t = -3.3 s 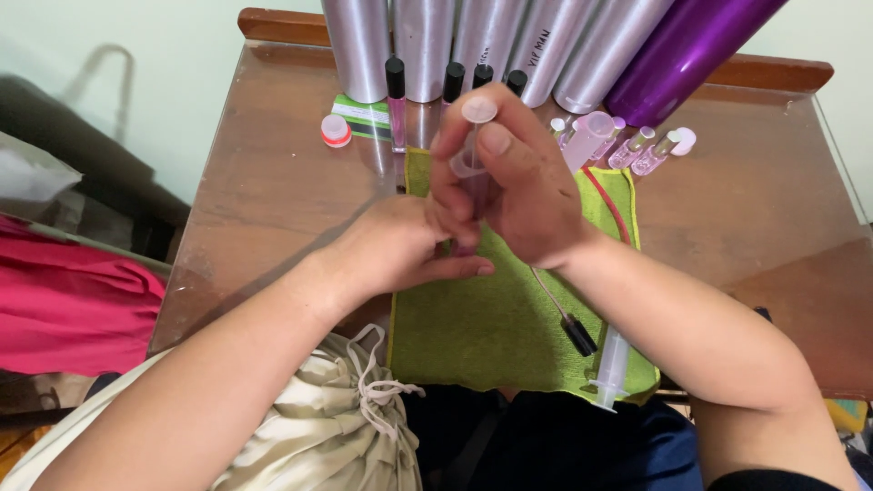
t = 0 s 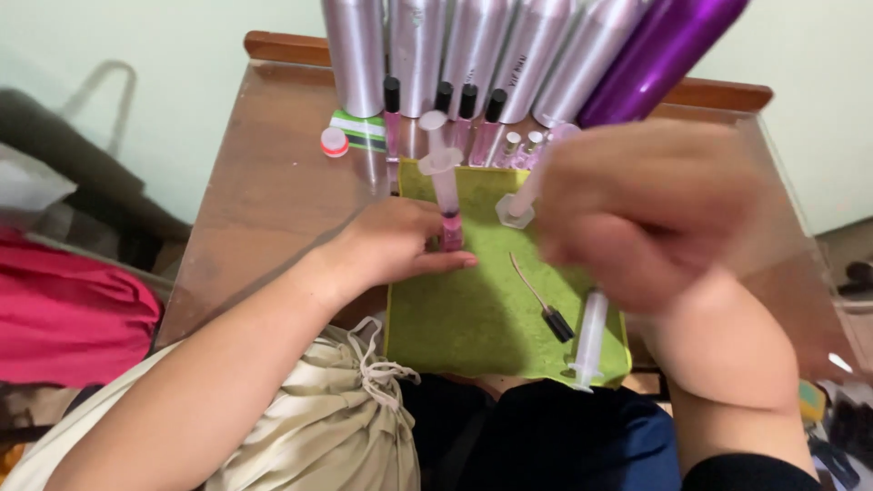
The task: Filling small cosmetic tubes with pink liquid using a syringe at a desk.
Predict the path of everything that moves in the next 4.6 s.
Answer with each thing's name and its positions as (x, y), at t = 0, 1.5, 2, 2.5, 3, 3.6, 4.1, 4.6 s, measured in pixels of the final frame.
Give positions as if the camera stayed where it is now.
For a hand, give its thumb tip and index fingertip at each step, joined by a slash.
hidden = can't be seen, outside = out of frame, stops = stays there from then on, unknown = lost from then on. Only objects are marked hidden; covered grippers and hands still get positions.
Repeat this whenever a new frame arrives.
clear plastic syringe with needle: (442, 175) (408, 231) (575, 411) outside outside outside hidden hidden
small glass tube of pink liquid: (453, 240) (414, 332) outside outside outside outside outside outside
left hand: (473, 264)/(435, 255) (447, 345)/(400, 340) outside outside outside outside outside outside
right hand: (595, 211)/(572, 271) (622, 354)/(644, 260) outside/(655, 419) outside outside unknown

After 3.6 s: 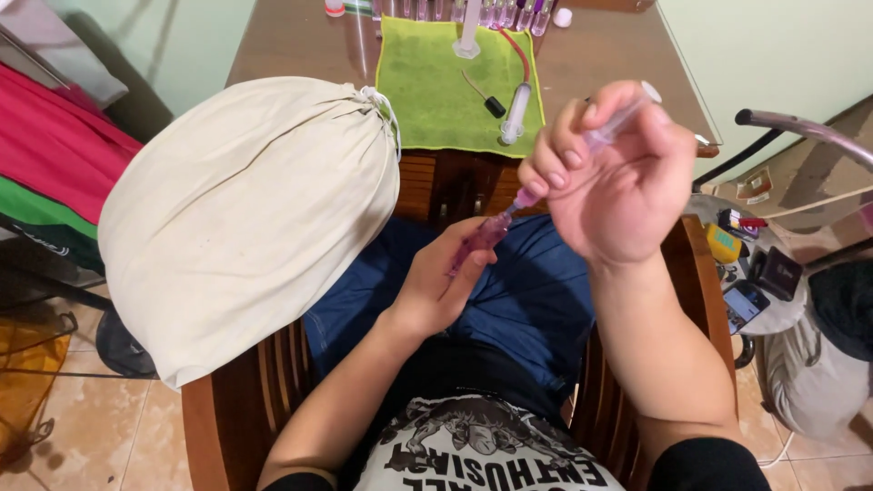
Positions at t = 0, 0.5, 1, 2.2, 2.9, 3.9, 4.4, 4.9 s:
clear plastic syringe with needle: (584, 145) (541, 123) (542, 119) (530, 116) (539, 110) (572, 101) (583, 94) (611, 80)
small glass tube of pink liquid: (477, 243) (458, 231) stops
left hand: (484, 254)/(493, 222) (462, 245)/(471, 209) stops
right hand: (650, 110)/(589, 131) (592, 64)/(532, 51) (607, 53)/(543, 24) (602, 57)/(532, 34) (675, 39)/(509, 7) (682, 8)/(559, 23) (693, 1)/(579, 17) outside/(609, 9)

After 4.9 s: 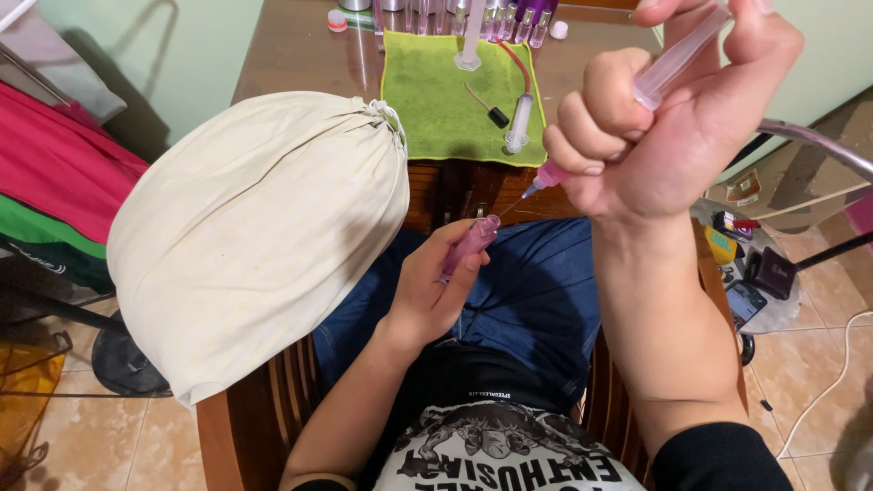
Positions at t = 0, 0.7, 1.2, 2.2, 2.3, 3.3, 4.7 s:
clear plastic syringe with needle: (641, 95) (661, 81) (655, 84) (648, 89) (647, 90) (640, 94) (634, 98)
right hand: (744, 18)/(639, 29) (780, 17)/(673, 102) (748, 19)/(671, 94) (744, 18)/(655, 35) (742, 18)/(657, 37) (719, 17)/(652, 53) (718, 19)/(654, 64)

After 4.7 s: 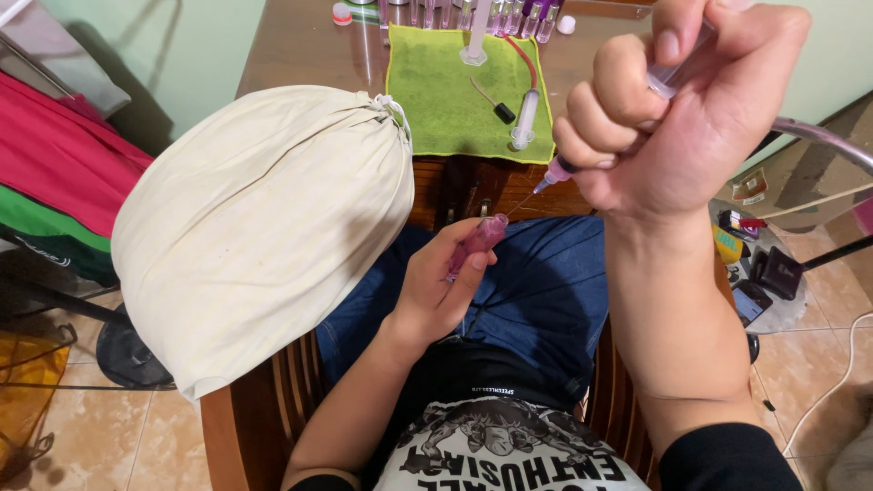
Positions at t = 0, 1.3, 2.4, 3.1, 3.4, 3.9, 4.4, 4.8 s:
clear plastic syringe with needle: (648, 93) (632, 104) (533, 169) (441, 199) (452, 197) (500, 192) (503, 189) (517, 189)
small glass tube of pink liquid: (476, 244) (476, 244) (471, 247) (450, 249) (455, 250) (470, 249) (478, 252) (488, 253)
left hand: (482, 257)/(486, 222) (482, 257)/(487, 221) (477, 255)/(480, 238) (455, 256)/(453, 235) (458, 255)/(461, 231) (475, 255)/(477, 232) (477, 254)/(486, 236) (492, 257)/(503, 239)
right hand: (738, 10)/(669, 57) (677, 34)/(651, 65) (532, 137)/(518, 126) (542, 203)/(523, 152) (537, 250)/(545, 254) (534, 247)/(539, 227) (487, 288)/(469, 244) (469, 294)/(464, 285)

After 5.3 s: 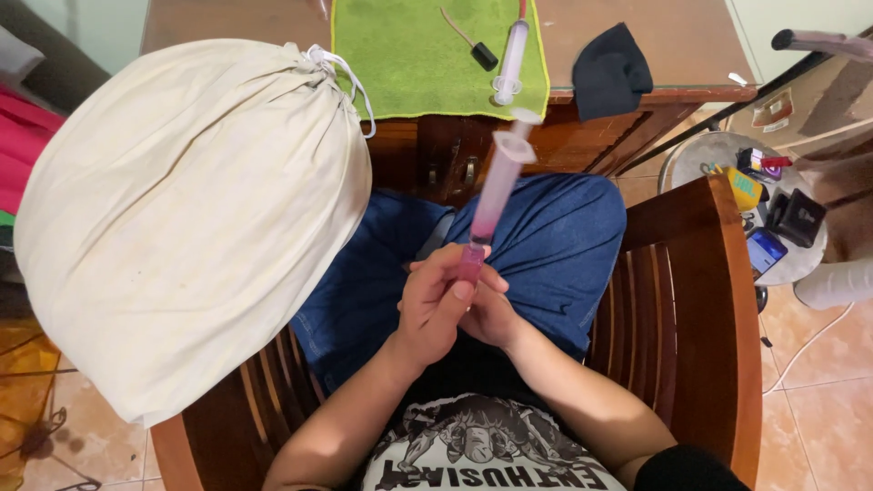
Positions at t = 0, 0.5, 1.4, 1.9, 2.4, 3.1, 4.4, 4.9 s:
clear plastic syringe with needle: (499, 184) (493, 166) (350, 122) (313, 78) (288, 92) (307, 86) hidden outside
small glass tube of pink liquid: (468, 270) (472, 268) (367, 232) (337, 224) (353, 236) (351, 245) outside outside
left hand: (470, 279)/(488, 249) (475, 283)/(488, 252) (373, 243)/(375, 201) (341, 239)/(339, 196) (356, 252)/(357, 212) (355, 260)/(366, 217) outside outside
right hand: (465, 274)/(453, 276) (499, 268)/(469, 265) (338, 40)/outside outside/(253, 24) outside/(236, 5) outside/(371, 120) unknown

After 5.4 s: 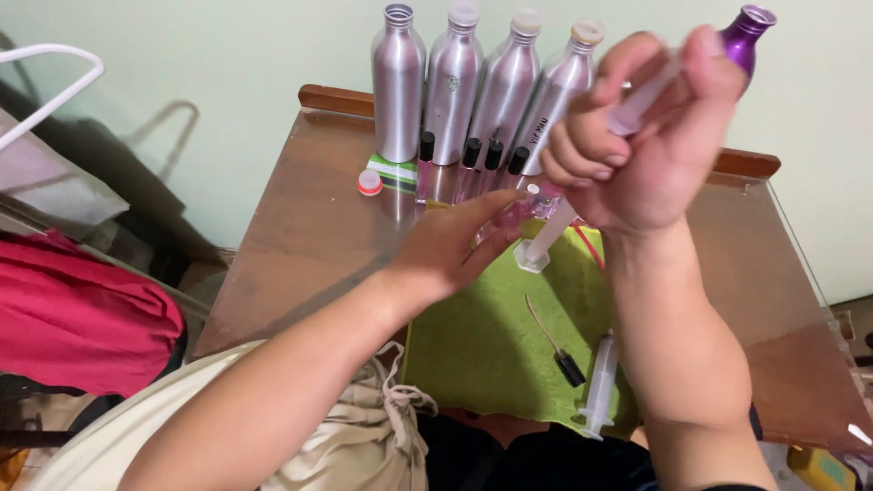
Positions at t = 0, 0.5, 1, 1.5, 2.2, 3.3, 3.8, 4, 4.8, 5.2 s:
clear plastic syringe with needle: (621, 123) (693, 120) (718, 120) (760, 116) (709, 133) (715, 137) (710, 142) (702, 144) (694, 144) (660, 146)
small glass tube of pink liquid: (507, 221) (507, 234) (510, 240) stops
left hand: (513, 234)/(524, 195) (514, 249)/(526, 213) (515, 256)/(527, 218) stops
right hand: (699, 42)/(604, 107) (815, 41)/(706, 97) (835, 57)/(729, 97) (826, 71)/(787, 101) (816, 56)/(721, 114) (827, 66)/(732, 124) (804, 62)/(729, 126) (789, 65)/(726, 125) (744, 84)/(715, 111) (704, 91)/(668, 127)

